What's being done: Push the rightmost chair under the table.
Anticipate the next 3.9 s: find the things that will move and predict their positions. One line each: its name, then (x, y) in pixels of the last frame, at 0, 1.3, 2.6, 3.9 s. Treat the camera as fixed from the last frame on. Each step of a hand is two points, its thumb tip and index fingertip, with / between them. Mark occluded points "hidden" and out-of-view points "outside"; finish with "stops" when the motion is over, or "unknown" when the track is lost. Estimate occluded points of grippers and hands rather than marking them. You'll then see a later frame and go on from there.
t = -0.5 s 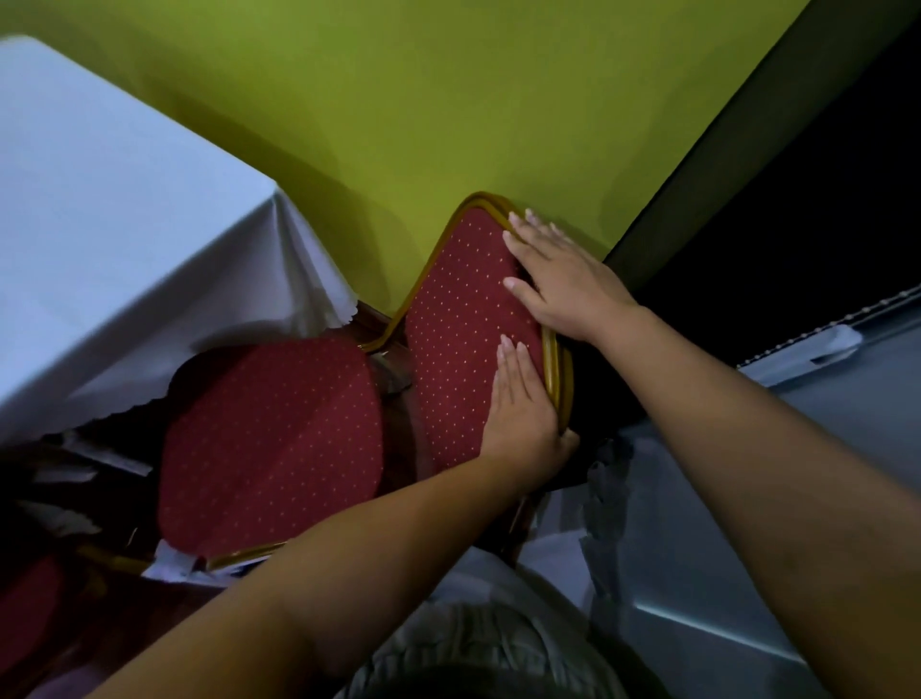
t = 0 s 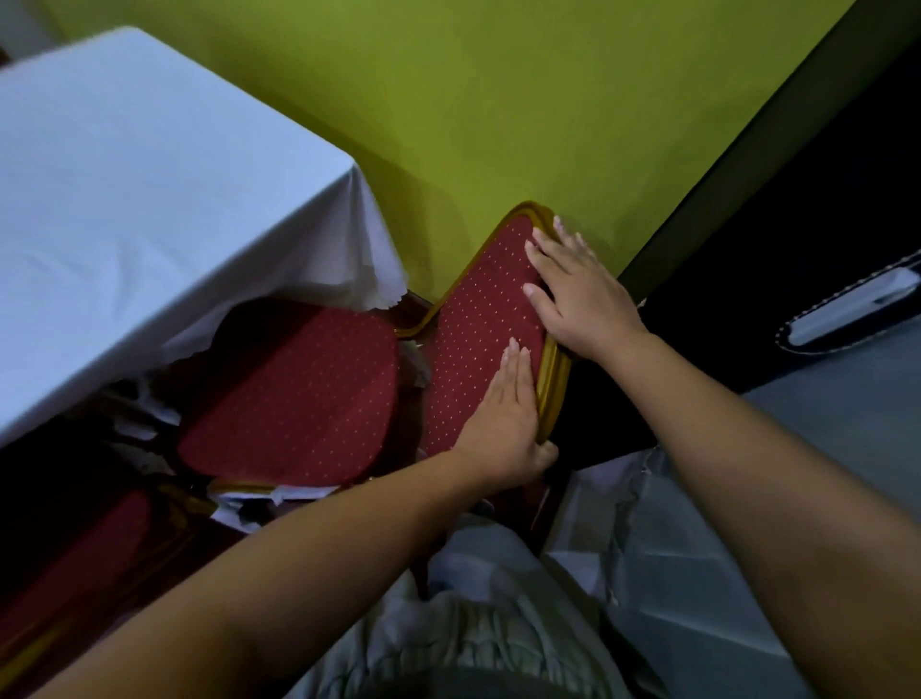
red padded chair with gold frame: (410, 378) (290, 472) (235, 472) (208, 409)
left hand: (555, 438)/(518, 345) (408, 506)/(370, 420) (291, 507)/(255, 437) (220, 439)/(179, 369)
right hand: (527, 279)/(530, 237) (390, 365)/(398, 310) (329, 380)/(322, 332) (258, 328)/(250, 279)

